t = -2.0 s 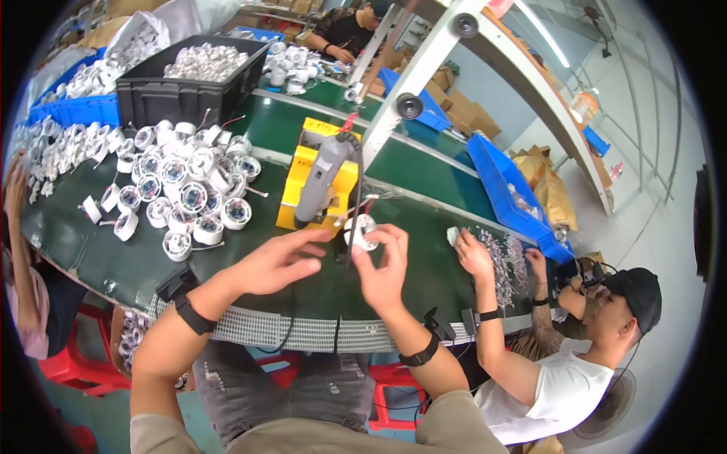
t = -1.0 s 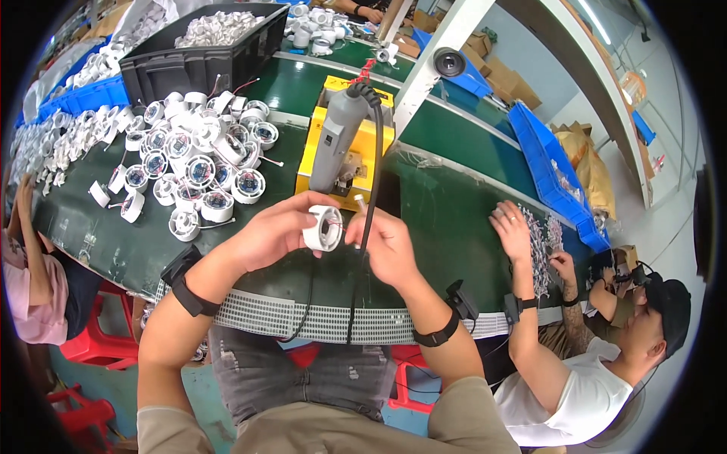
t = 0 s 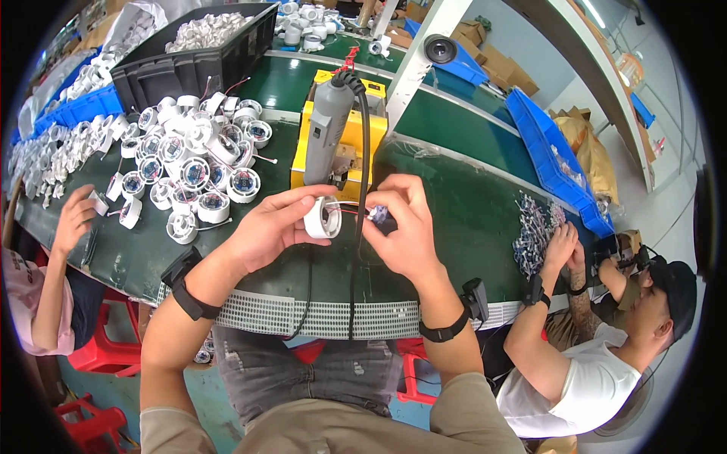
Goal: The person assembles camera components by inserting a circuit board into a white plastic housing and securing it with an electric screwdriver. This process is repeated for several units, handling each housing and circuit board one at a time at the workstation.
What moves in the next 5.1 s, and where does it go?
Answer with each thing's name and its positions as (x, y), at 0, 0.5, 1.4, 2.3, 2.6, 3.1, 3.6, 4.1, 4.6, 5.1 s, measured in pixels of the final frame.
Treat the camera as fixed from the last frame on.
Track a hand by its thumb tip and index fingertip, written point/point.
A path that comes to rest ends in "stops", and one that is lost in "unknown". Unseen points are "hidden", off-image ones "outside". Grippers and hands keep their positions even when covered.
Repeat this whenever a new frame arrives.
grey electric screwdriver: (326, 129) (326, 129) (326, 129) (398, 98) (393, 98) (354, 143) (329, 147) (420, 157) (403, 148) (400, 149)
round white housing with circuit board: (323, 218) (327, 215) (328, 228) (306, 218) (307, 219) (306, 217) (305, 218) (236, 152) hidden hidden
white cylindrical camera body: hidden hidden (282, 138) (282, 138) (282, 138) (282, 138) (282, 138) (282, 138) (276, 136) (227, 186)
left hand: (310, 199)/(335, 194) (314, 210)/(335, 180) (333, 229)/(340, 200) (307, 213)/(312, 209) (307, 214)/(312, 210) (306, 212)/(312, 207) (305, 211)/(310, 208) (238, 168)/(237, 137) (271, 153)/(280, 118) (241, 211)/(210, 145)
right hand: (361, 216)/(369, 199) (354, 218)/(344, 205) (349, 214)/(348, 200) (380, 105)/(395, 91) (374, 106)/(390, 94) (347, 153)/(357, 130) (326, 158)/(334, 137) (369, 169)/(385, 145) (350, 166)/(376, 146) (345, 168)/(370, 146)

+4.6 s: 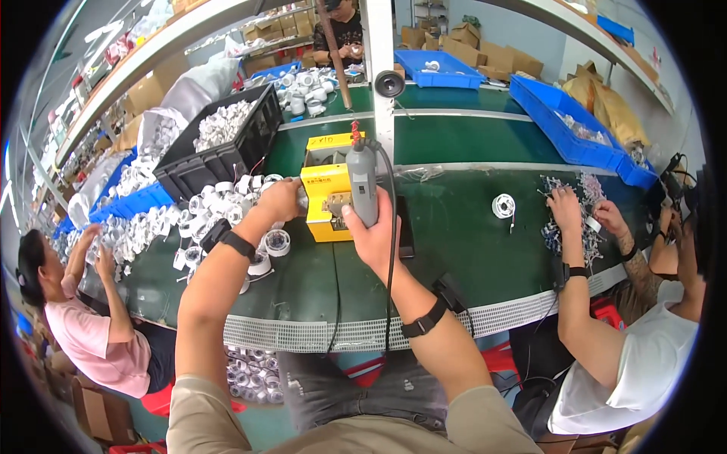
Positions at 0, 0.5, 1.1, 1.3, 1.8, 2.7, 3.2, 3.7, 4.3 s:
grey electric screwdriver: (362, 185) (353, 187) (300, 195) (300, 195) (300, 195) (300, 195) (296, 198) (337, 150) (340, 151)
white cylindrical camera body: (300, 199) (258, 245) (290, 276) (285, 274) (279, 274) (292, 287) (293, 282) stops
left hand: (300, 213)/(300, 183) (275, 262)/(241, 219) (306, 291)/(279, 255) (300, 287)/(278, 260) (298, 285)/(273, 261) (310, 307)/(296, 279) (310, 302)/(302, 282) (314, 306)/(302, 284) (315, 307)/(302, 285)
right hand: (347, 209)/(365, 186) (340, 212)/(356, 188) (305, 258)/(306, 243) (301, 268)/(299, 259) (295, 274)/(296, 268) (300, 278)/(306, 267) (316, 212)/(331, 176) (348, 149)/(352, 140) (348, 150)/(352, 145)

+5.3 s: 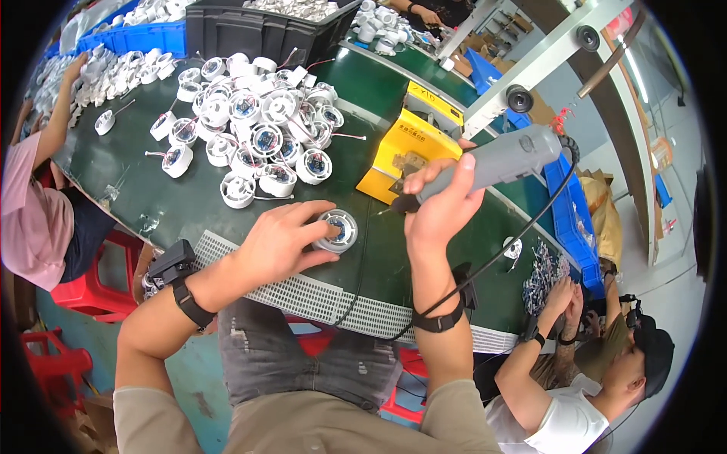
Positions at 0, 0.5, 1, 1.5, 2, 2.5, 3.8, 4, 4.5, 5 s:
grey electric screwdriver: (491, 165) (449, 170) (435, 165) (436, 180) (423, 131) stops
white cylindrical camera body: (335, 230) (334, 231) (334, 230) (301, 230) (131, 148) (121, 120) stops
round white housing with circuit board: (512, 247) (512, 247) (512, 247) (512, 247) (507, 239) (385, 232) (373, 213) (371, 207) (380, 219) (379, 228)
left hand: (328, 259)/(331, 233) (331, 259)/(333, 233) (331, 260)/(333, 233) (295, 254)/(296, 227) (126, 159)/(123, 136) (352, 231)/(364, 225) (373, 209)/(383, 193) (369, 201)/(378, 183) (375, 218)/(389, 189) (381, 225)/(392, 201)
right hand: (468, 156)/(459, 141) (414, 173)/(403, 150) (400, 169)/(390, 152) (388, 208)/(395, 158) (501, 235)/(522, 239) (375, 256)/(395, 200) (386, 239)/(395, 220) (400, 231)/(407, 217) (387, 231)/(393, 216) (389, 223)/(396, 209)

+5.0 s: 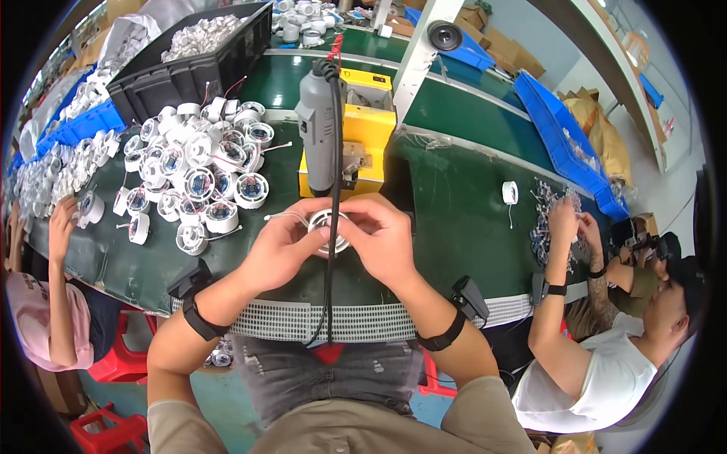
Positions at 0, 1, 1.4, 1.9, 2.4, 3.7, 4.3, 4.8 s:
grey electric screwdriver: (318, 131) (404, 92) (408, 133) (379, 154) (383, 154) (326, 133) (376, 125) (424, 102)
round white housing with circuit board: (328, 232) (317, 231) (316, 229) (313, 229) (317, 228) hidden hidden hidden
round white housing with circuit board: (510, 193) (510, 193) (510, 193) (510, 193) (510, 193) (330, 237) (319, 232) (324, 240)
left hand: (328, 228)/(337, 198) (324, 224)/(329, 219) (322, 221)/(327, 215) (321, 220)/(327, 218) (321, 218)/(329, 211) (335, 249)/(346, 214) (325, 233)/(333, 223) (326, 240)/(334, 233)
right hand: (338, 223)/(341, 205) (373, 101)/(393, 83) (371, 141)/(384, 118) (329, 175)/(347, 144) (332, 181)/(346, 151) (330, 262)/(323, 217) (343, 139)/(369, 109) (388, 96)/(401, 82)

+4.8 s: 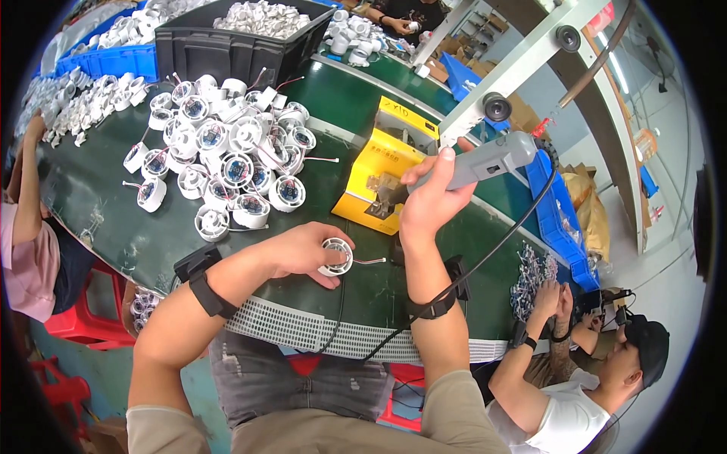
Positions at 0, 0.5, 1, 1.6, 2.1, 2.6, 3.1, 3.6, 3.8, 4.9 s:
grey electric screwdriver: (477, 165) (472, 164) (454, 199) (434, 196) (395, 171) (421, 186) (415, 173) (446, 202) (425, 185) (440, 188)
round white housing with circuit board: (335, 257) (335, 257) (335, 254) (335, 256) (338, 261) (336, 258) (335, 256) (336, 256) (334, 258) (255, 80)
left hand: (345, 259)/(351, 253) (346, 260)/(350, 252) (347, 258)/(349, 247) (348, 261)/(350, 252) (334, 259)/(341, 246) (344, 259)/(344, 252) (344, 260)/(347, 253) (344, 262)/(346, 250) (343, 262)/(346, 253) (245, 106)/(254, 73)
right hand: (448, 150)/(458, 139) (441, 152)/(445, 149) (417, 190)/(420, 173) (389, 192)/(399, 176) (342, 186)/(360, 171) (372, 190)/(380, 171) (373, 177)/(378, 166) (407, 196)/(406, 183) (384, 183)/(386, 173) (381, 191)/(394, 183)

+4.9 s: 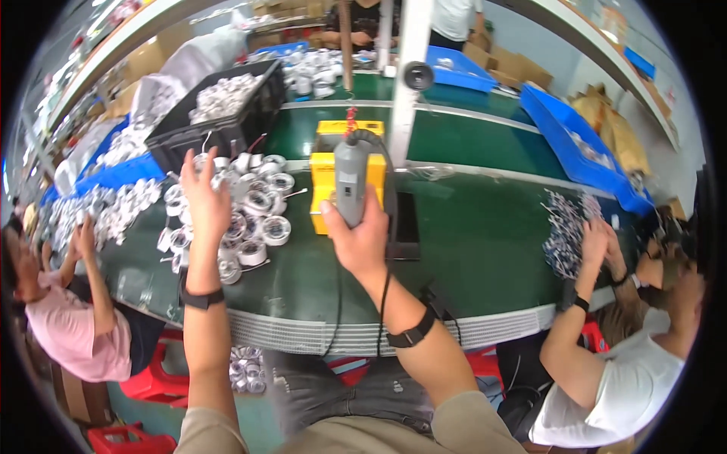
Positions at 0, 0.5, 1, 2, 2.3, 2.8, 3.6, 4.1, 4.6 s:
grey electric screwdriver: (350, 182) (335, 184) (335, 187) (320, 187) (314, 186) stops
round white housing with circuit board: hidden hidden (514, 213) (514, 213) (514, 213) (514, 213) (426, 244) (335, 259) (344, 267)
pile of round white housings: (231, 210) (218, 209) (207, 210) (185, 212) (173, 211) (175, 215) (181, 224) stops
left hand: (222, 180)/(215, 154) (306, 225)/(298, 200) (265, 222)/(257, 208) (271, 184)/(272, 164) (252, 188)/(249, 172) (238, 199)/(233, 186) (356, 277)/(364, 260) (345, 255)/(358, 239) (351, 270)/(364, 249)
right hand: (322, 204)/(339, 192) (313, 209)/(331, 189) (314, 212)/(332, 194) (305, 213)/(328, 189) (291, 214)/(315, 187) (322, 217)/(344, 176) (422, 256)/(434, 223) (346, 257)/(356, 221) (359, 233)/(364, 218)

